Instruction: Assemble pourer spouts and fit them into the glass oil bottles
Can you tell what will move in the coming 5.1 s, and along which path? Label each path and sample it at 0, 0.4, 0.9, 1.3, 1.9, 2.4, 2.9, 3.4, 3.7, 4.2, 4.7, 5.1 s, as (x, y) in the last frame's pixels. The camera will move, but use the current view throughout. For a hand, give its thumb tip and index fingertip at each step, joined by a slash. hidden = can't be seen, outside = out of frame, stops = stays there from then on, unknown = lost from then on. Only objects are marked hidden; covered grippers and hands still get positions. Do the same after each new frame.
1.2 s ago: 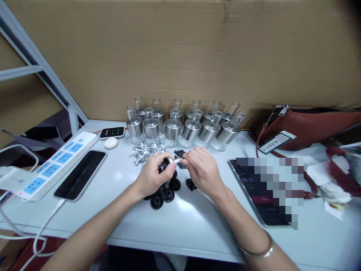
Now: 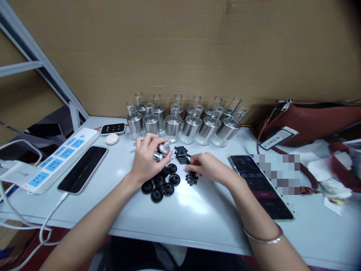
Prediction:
silver pourer spout: (164, 148) (165, 148) (177, 161) (173, 157) (172, 157) (166, 161) (168, 161) (162, 156) (158, 154) (144, 146) stops
black rubber stopper: (160, 153) hidden hidden hidden hidden (171, 165) (173, 165) (167, 159) (164, 157) (172, 174) (172, 176) (172, 172)
left hand: (169, 149)/(167, 143) (171, 150)/(167, 143) (185, 171)/(179, 158) (173, 153)/(169, 158) (173, 152)/(164, 161) (168, 146)/(156, 161) (161, 154)/(159, 162) (159, 139)/(157, 155) (151, 133)/(150, 150) (148, 138)/(148, 142) (150, 143)/(147, 143) (144, 136)/(142, 136)
right hand: (187, 167)/(197, 172) (186, 165)/(194, 176) (178, 149)/(178, 162) (177, 152)/(180, 156) (175, 153)/(181, 160) (169, 168)/(178, 174) (171, 158)/(177, 162) (166, 161)/(173, 165) (171, 163)/(171, 173) (172, 178)/(172, 175) (175, 180)/(168, 176) (175, 170)/(170, 167)

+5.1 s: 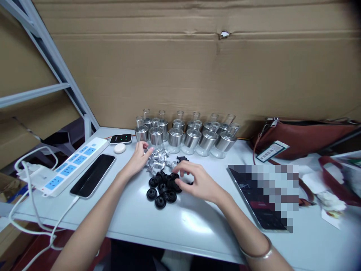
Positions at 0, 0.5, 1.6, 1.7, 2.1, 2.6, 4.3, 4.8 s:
left hand: (150, 146)/(147, 146) (164, 122)/(162, 104) (178, 121)/(174, 108) (184, 124)/(182, 109) (187, 122)/(184, 111) (166, 114)/(160, 113) (168, 182)/(172, 196) unknown
right hand: (178, 177)/(173, 174) (174, 114)/(178, 108) (180, 113)/(189, 109) (180, 114)/(190, 110) (183, 110)/(189, 107) (197, 115)/(205, 110) (184, 164)/(183, 166) (183, 166)/(183, 167)

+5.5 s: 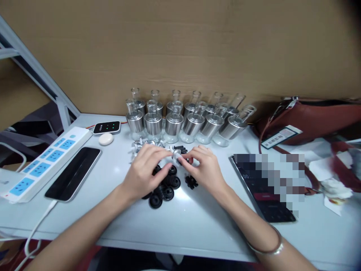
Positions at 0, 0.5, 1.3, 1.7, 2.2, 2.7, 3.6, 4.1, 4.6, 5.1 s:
silver pourer spout: (176, 157) (176, 161) (179, 168) (180, 173) (181, 173) (179, 171) (177, 168) (179, 171) stops
small black spout cap: hidden hidden hidden hidden hidden (188, 176) (191, 155) (191, 156) (188, 157) (187, 158)
left hand: (170, 162)/(175, 160) (176, 172)/(174, 159) (173, 178)/(180, 171) (175, 181)/(180, 171) (178, 181)/(180, 172) (176, 178)/(179, 171) (174, 175)/(178, 168) (175, 177)/(180, 170) stops
right hand: (180, 157)/(182, 163) (176, 170)/(178, 173) (184, 160)/(181, 160) (184, 161)/(183, 166) (184, 160)/(184, 166) (188, 175)/(187, 177) (191, 154)/(193, 158) (190, 155)/(193, 157) (188, 159)/(191, 158) (187, 160)/(190, 158)

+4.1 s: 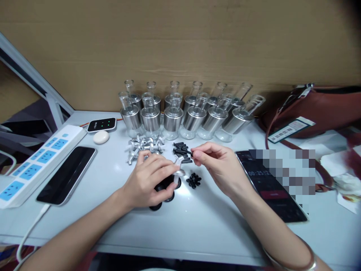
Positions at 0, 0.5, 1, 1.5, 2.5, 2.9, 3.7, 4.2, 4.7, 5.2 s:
silver pourer spout: (178, 171) (179, 169) (180, 172) (179, 172) (182, 175) (182, 175) (182, 175) (186, 166) (189, 162) (192, 167)
left hand: (174, 178)/(179, 170) (174, 178)/(180, 170) (176, 180)/(181, 172) (175, 179)/(180, 171) (175, 181)/(182, 172) (175, 182)/(182, 173) (174, 180)/(182, 172) (159, 173)/(171, 162) (169, 184)/(174, 179) (168, 173)/(172, 168)
right hand: (190, 153)/(193, 155) (188, 158)/(192, 157) (187, 159)/(191, 157) (188, 160)/(192, 158) (189, 156)/(181, 164) (190, 157)/(179, 162) (189, 157)/(178, 163) (187, 153)/(185, 163) (190, 150)/(188, 160) (189, 151)/(185, 162)

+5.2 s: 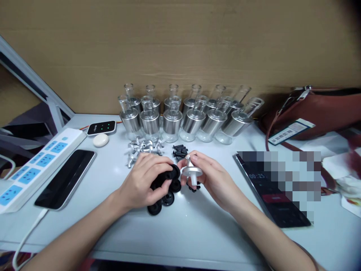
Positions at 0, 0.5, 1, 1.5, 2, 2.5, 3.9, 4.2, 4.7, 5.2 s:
silver pourer spout: (192, 170) (196, 166) (197, 166) (196, 158) (186, 162) (185, 164) (175, 163) (174, 163) (174, 162) (171, 164)
left hand: (167, 176)/(172, 172) (169, 175)/(171, 171) (168, 172)/(171, 173) (168, 174)/(171, 175) (166, 174)/(170, 175) (166, 173)/(170, 171) (171, 177)/(176, 159) (171, 176)/(175, 158) (168, 178)/(170, 164) (167, 179)/(167, 170)
right hand: (188, 154)/(184, 166) (193, 151)/(191, 162) (195, 151)/(194, 163) (199, 147)/(195, 152) (188, 156)/(191, 160) (187, 157)/(189, 161) (181, 174)/(180, 166) (179, 179)/(176, 162) (181, 179)/(177, 161) (178, 181)/(172, 162)

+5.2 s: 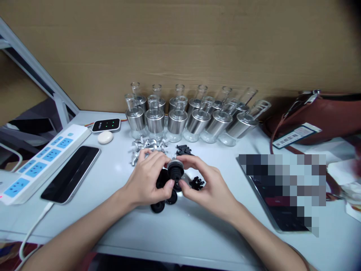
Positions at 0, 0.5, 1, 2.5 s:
left hand: (171, 178)/(172, 169) (172, 181)/(173, 170) (172, 179)/(172, 168) (171, 182)/(170, 176)
right hand: (182, 181)/(177, 161) (183, 178)/(178, 163) (184, 180)/(177, 163) (183, 182)/(174, 170)

